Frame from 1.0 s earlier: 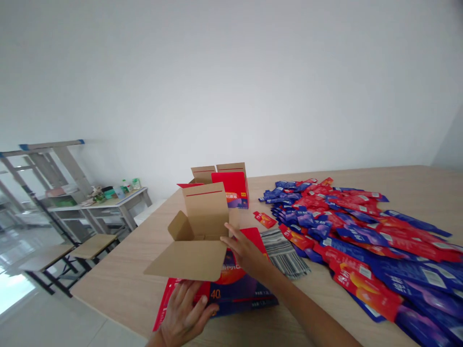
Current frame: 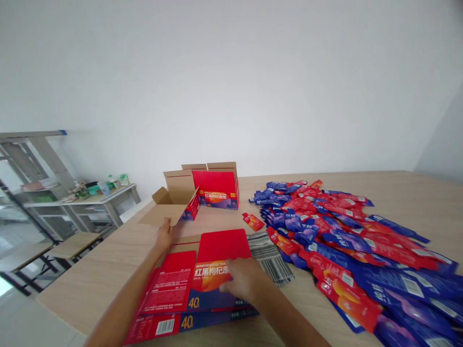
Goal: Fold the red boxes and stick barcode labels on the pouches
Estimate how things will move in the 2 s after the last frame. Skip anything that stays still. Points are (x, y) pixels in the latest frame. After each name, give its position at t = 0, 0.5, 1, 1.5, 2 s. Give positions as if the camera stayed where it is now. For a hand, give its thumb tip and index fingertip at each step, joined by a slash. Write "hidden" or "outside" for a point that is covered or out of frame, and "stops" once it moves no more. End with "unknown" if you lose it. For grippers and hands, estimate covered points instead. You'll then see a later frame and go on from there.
red cardboard box: (200, 274) (199, 279) (189, 287) (191, 323) outside
left hand: (174, 224)/(173, 220) (174, 255)/(169, 245) (147, 258)/(161, 252) (149, 258)/(166, 256) outside/(168, 295)
right hand: (222, 289)/(226, 268) (224, 263)/(237, 242) (233, 260)/(237, 242) (248, 274)/(253, 268) outside

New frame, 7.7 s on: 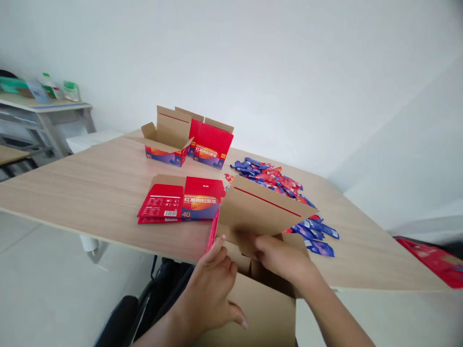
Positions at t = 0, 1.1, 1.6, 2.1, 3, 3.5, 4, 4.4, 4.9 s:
red cardboard box: (257, 260) (259, 260) (255, 257) (249, 253) (251, 260) (270, 256) (259, 183) (220, 154) hidden
left hand: (259, 328)/(232, 278) (264, 328)/(247, 271) (263, 328)/(247, 278) (255, 313)/(237, 272) (252, 295)/(235, 271) (194, 226)/(201, 229) (196, 223)/(194, 209) (191, 222)/(191, 209) (191, 223)/(191, 209)
right hand: (261, 253)/(250, 250) (243, 262)/(246, 255) (237, 261)/(236, 258) (222, 245)/(223, 241) (293, 297)/(276, 270) (306, 290)/(294, 271) (286, 198)/(278, 191) (237, 167)/(234, 161) unknown

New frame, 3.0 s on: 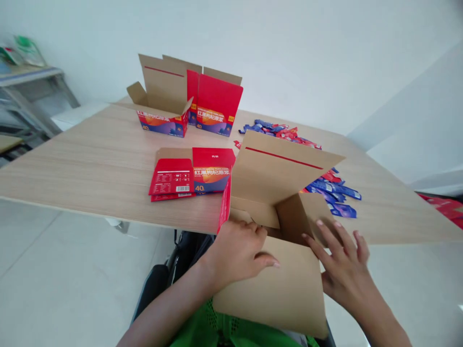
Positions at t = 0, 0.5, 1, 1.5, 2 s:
red cardboard box: (273, 229) (291, 224) (281, 146) (227, 115) hidden
left hand: (281, 266)/(259, 243) (213, 205)/(218, 205) (209, 197)/(204, 183) (202, 196)/(201, 183) (203, 197)/(201, 183)
right hand: (317, 260)/(300, 237) (332, 254)/(319, 237) (317, 162)/(307, 153) (249, 130)/(245, 122) unknown

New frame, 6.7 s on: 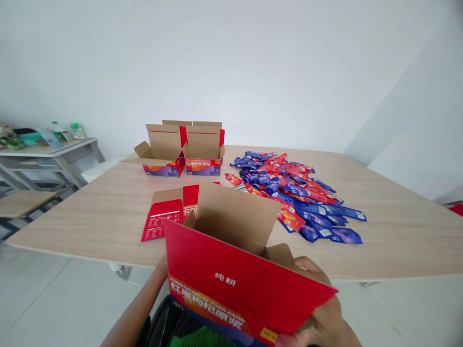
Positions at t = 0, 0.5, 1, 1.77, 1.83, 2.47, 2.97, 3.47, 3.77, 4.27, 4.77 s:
red cardboard box: (239, 270) hidden hidden (236, 260) (236, 259) (256, 257) (261, 270) (263, 270) (257, 270) (252, 268) (250, 272)

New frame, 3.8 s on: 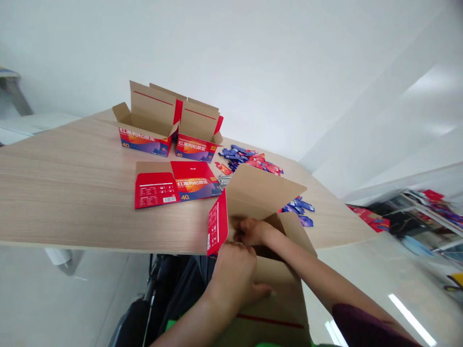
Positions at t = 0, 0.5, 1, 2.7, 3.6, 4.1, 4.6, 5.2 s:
red cardboard box: (260, 246) (256, 242) (255, 247) (263, 257) (331, 245) (275, 186) (212, 161) (173, 149)
left hand: (278, 294)/(249, 260) (272, 296)/(250, 269) (273, 300)/(252, 275) (276, 300)/(254, 279) (223, 237)/(228, 225) (161, 232)/(151, 187) unknown
right hand: (238, 241)/(243, 240) (236, 246)/(232, 244) (235, 242)/(231, 243) unknown

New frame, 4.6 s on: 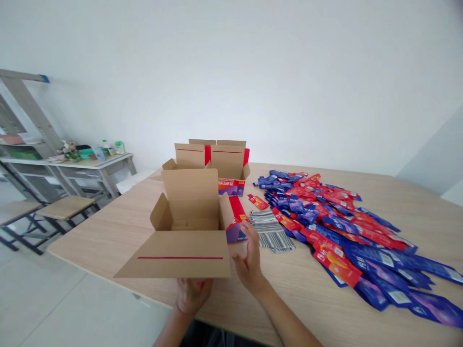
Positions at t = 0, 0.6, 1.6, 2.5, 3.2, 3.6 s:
red cardboard box: (190, 227) (190, 196) (190, 169) (186, 173) stops
red cardboard box: (233, 218) (233, 218) (233, 218) (205, 267) (243, 337) outside
right hand: (231, 250)/(239, 227) (226, 243)/(228, 227) (216, 245)/(222, 230) (221, 253)/(235, 236) (295, 268)/(288, 264) outside

